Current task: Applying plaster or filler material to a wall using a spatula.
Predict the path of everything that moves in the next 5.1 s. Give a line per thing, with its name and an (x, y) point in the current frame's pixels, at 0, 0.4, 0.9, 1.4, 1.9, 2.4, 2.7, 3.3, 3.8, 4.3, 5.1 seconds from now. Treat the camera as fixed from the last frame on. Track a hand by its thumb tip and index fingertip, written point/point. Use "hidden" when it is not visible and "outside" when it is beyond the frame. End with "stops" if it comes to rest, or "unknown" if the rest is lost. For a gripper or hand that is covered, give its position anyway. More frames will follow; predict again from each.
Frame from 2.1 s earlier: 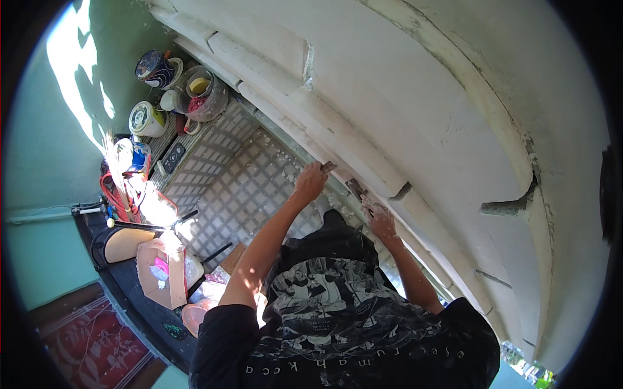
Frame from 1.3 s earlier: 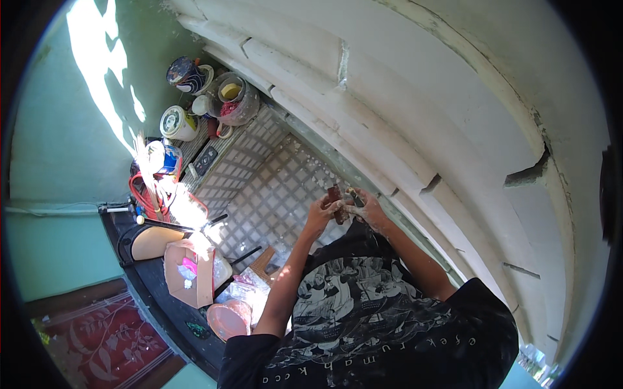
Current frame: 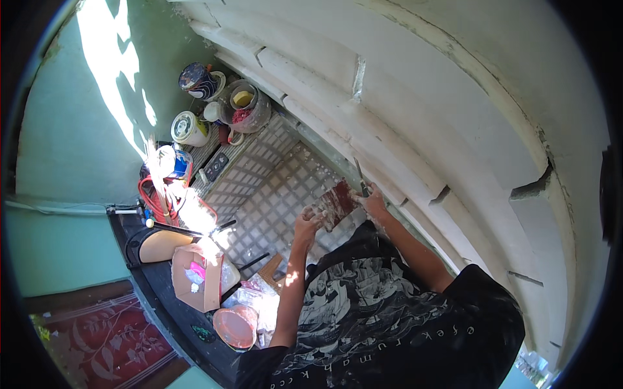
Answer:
narrow metal putty knife: (362, 182) (347, 190) (339, 199) (363, 180) (353, 164) (341, 148) (338, 138) (320, 125) (311, 119) (307, 115) (307, 123)
wide reddish-brown plaster scraper: (336, 204) (335, 201) (326, 214) (308, 215) (299, 225) (281, 247) (258, 236) (253, 232) (264, 196) (272, 189) (254, 209)
left hand: (320, 215)/(317, 205) (312, 212)/(308, 203) (324, 212)/(324, 203) (307, 212)/(306, 206) (294, 222)/(294, 215) (269, 242)/(272, 241) (250, 229)/(254, 230) (245, 218)/(250, 222) (257, 189)/(262, 189) (267, 183)/(270, 180) (249, 204)/(251, 201)
right hand: (351, 198)/(361, 185) (343, 207)/(351, 189) (333, 214)/(341, 197) (364, 195)/(369, 180) (357, 178)/(358, 168) (346, 160)/(345, 150) (342, 150)/(343, 141) (325, 138)/(328, 129) (313, 133)/(315, 125) (308, 126)/(307, 118) (314, 139)/(312, 126)

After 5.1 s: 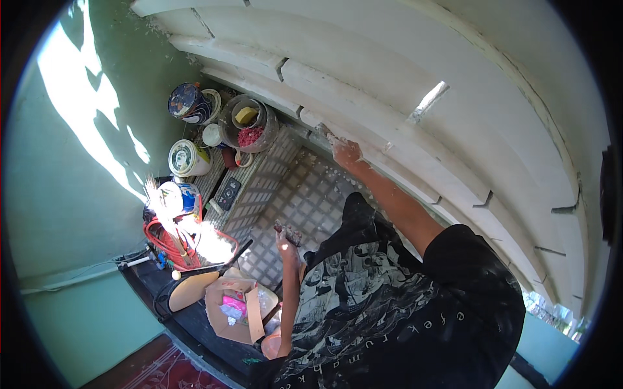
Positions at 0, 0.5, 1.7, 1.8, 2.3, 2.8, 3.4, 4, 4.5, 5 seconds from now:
narrow metal putty knife: (327, 134) (409, 224) (414, 187) (428, 197) (433, 203) (431, 201) (423, 197) (406, 178) (389, 166) (358, 148)
wide reddish-brown plaster scraper: (288, 234) (289, 251) (363, 258) (366, 267) (378, 257) (375, 264) (380, 255) (382, 255) (373, 261) (350, 260)
left hand: (281, 231)/(282, 227) (284, 245)/(285, 241) (358, 258)/(359, 254) (359, 265)/(361, 260) (374, 254)/(373, 249) (372, 262)/(371, 257) (376, 253)/(377, 249) (377, 254)/(377, 249) (367, 260)/(368, 255) (345, 258)/(345, 253)
right hand: (337, 151)/(333, 137) (408, 236)/(410, 222) (423, 200)/(422, 192) (434, 210)/(432, 202) (437, 216)/(436, 206) (437, 210)/(434, 203) (429, 211)/(428, 203) (412, 193)/(409, 186) (395, 178)/(392, 171) (366, 159)/(363, 150)

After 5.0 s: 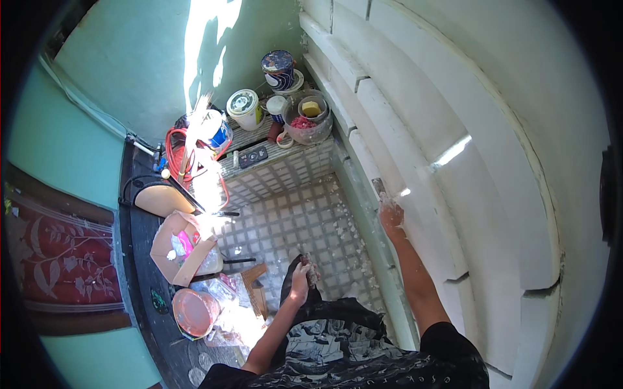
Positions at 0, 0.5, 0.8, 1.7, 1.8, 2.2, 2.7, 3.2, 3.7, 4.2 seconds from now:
narrow metal putty knife: (381, 191) (357, 164) (358, 139) (339, 104) (336, 100) (335, 103) (336, 104) (317, 76) (316, 70) (330, 124)
wide reddish-brown plaster scraper: (310, 271) (279, 232) (266, 215) (261, 154) (258, 153) (253, 164) (249, 162) (245, 170) (251, 198) (247, 168)
left hand: (307, 266)/(310, 263) (278, 226)/(281, 224) (264, 209)/(267, 208) (257, 147)/(260, 148) (256, 146)/(259, 147) (249, 158)/(252, 158) (243, 158)/(247, 158) (239, 166)/(240, 166) (244, 194)/(249, 194) (243, 162)/(247, 162)
right hand: (380, 203)/(383, 195) (353, 169)/(353, 160) (355, 150)/(359, 142) (338, 112)/(339, 108) (337, 109)/(338, 106) (336, 112)/(336, 107) (335, 113)/(335, 105) (314, 83)/(316, 79) (315, 79)/(317, 75) (330, 125)/(334, 124)

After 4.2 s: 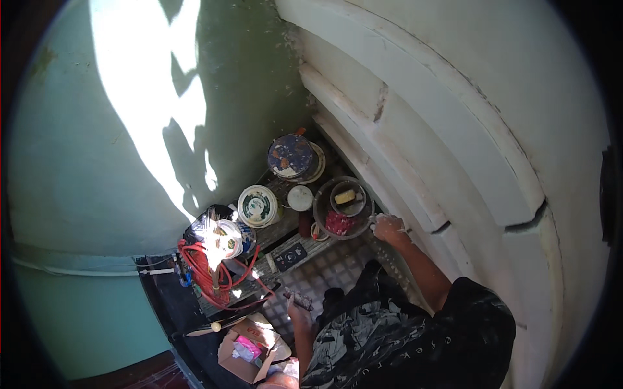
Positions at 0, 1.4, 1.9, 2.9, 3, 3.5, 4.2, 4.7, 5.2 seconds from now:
narrow metal putty knife: (373, 221) (396, 222) (388, 222) (433, 269) (439, 274) (431, 206) (406, 171) (395, 160) (388, 158)
wide reddish-brown plaster scraper: (299, 300) (301, 282) (299, 291) (298, 271) (301, 267) (313, 260) (304, 268) (301, 273) (295, 281)
left hand: (292, 294)/(295, 292) (294, 276)/(298, 273) (292, 288)/(294, 283) (295, 263)/(299, 263) (298, 260)/(302, 258) (308, 254)/(311, 249) (298, 262)/(301, 260) (294, 268)/(297, 265) (289, 275)/(293, 273)
right hand: (374, 225)/(377, 218) (395, 234)/(398, 224) (389, 230)/(390, 221) (431, 297)/(441, 279) (435, 303)/(444, 287) (433, 232)/(435, 218) (416, 200)/(412, 188) (407, 185)/(406, 177) (399, 175)/(397, 169)

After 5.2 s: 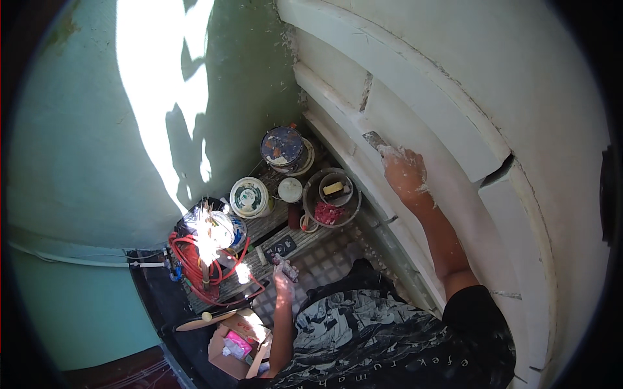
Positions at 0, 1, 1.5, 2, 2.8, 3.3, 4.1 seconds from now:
narrow metal putty knife: (376, 143) (355, 111) (354, 111) (363, 127) (358, 114) (362, 125) (357, 122)
wide reddish-brown plaster scraper: (286, 268) (289, 270) (288, 271) (286, 267) (284, 241) (288, 246) (288, 236)
left hand: (281, 263)/(284, 261) (282, 266)/(285, 263) (281, 266)/(283, 263) (281, 262)/(282, 261) (282, 237)/(285, 234) (287, 241)/(290, 239) (286, 229)/(289, 230)
right hand: (386, 158)/(385, 153) (362, 129)/(365, 126) (360, 129)/(361, 124) (374, 150)/(373, 138) (370, 128)/(368, 121) (373, 148)/(374, 138) (364, 141)/(364, 132)

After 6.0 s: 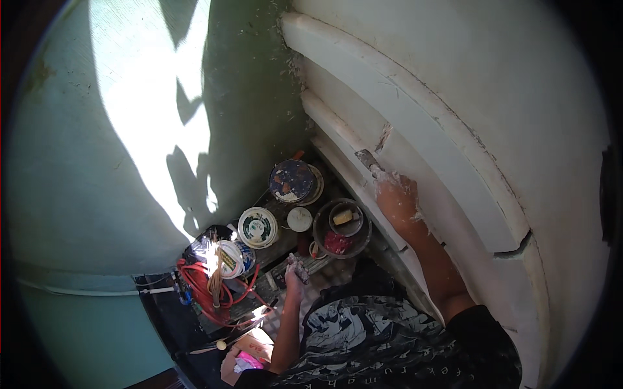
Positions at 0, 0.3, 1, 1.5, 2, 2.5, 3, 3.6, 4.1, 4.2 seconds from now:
narrow metal putty knife: (369, 161) (361, 150) (349, 133) (348, 136) (338, 118) (321, 99) (316, 97) (319, 107) (322, 109) (331, 135)
wide reddish-brown plaster scraper: (299, 269) (297, 264) (296, 265) (294, 267) (294, 265) (294, 270) (289, 280) (289, 289) (289, 280) (289, 279)
left hand: (293, 261)/(296, 261) (292, 258)/(295, 256) (291, 260)/(294, 256) (287, 261)/(289, 257) (286, 258)/(288, 255) (286, 264)/(289, 262) (282, 274)/(284, 271) (280, 283)/(285, 284) (282, 275)/(283, 272) (283, 272)/(285, 270)
right hand: (377, 176)/(374, 166) (371, 172)/(368, 159) (359, 158)/(352, 143) (357, 148)/(357, 144) (346, 138)/(344, 132) (325, 116)/(324, 114) (319, 109)/(320, 109) (326, 119)/(326, 117) (330, 129)/(329, 118) (342, 155)/(339, 140)

